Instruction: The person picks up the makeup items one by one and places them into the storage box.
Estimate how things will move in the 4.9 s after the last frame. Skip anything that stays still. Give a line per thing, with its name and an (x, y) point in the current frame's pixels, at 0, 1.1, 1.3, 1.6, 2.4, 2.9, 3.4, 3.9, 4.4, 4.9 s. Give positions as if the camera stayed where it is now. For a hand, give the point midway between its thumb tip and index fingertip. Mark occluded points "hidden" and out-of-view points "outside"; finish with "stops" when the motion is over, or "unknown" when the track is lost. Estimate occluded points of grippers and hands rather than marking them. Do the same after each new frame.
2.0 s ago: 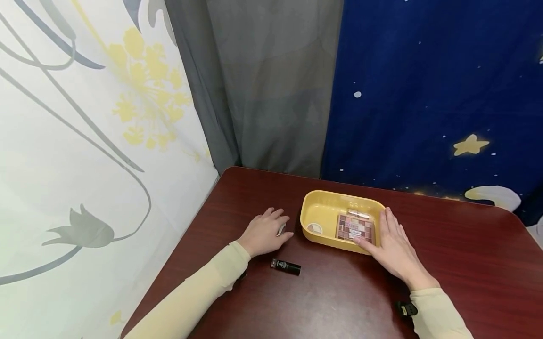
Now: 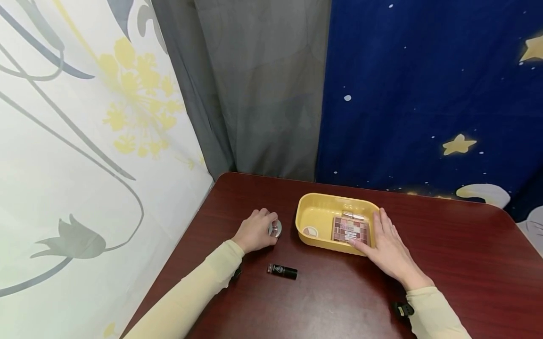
round mirrored compact: (274, 229) (284, 207) (290, 204) (303, 201) (326, 205) (328, 209) (330, 216) (326, 218) stops
left hand: (269, 234) (282, 209) (289, 206) (302, 204) (325, 208) (327, 212) (325, 220) (322, 220) (320, 224) (321, 229)

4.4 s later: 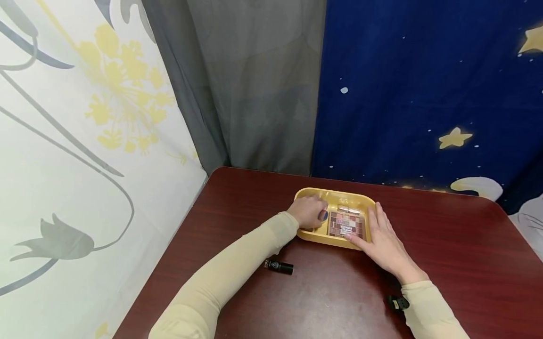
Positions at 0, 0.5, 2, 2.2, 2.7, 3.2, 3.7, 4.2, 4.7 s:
left hand: (316, 219) (317, 224) (304, 205) (300, 208) (299, 225) (301, 248) (287, 266) (281, 270) (282, 266)

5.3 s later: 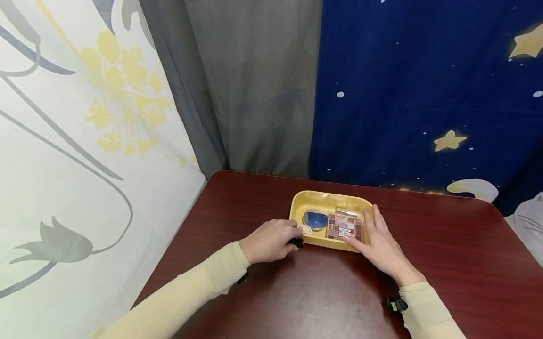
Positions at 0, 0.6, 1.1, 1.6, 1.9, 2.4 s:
black makeup tube: (294, 242) (312, 222) (318, 228) hidden hidden hidden
left hand: (295, 247) (314, 226) (317, 234) (311, 236) (308, 235) (305, 231)

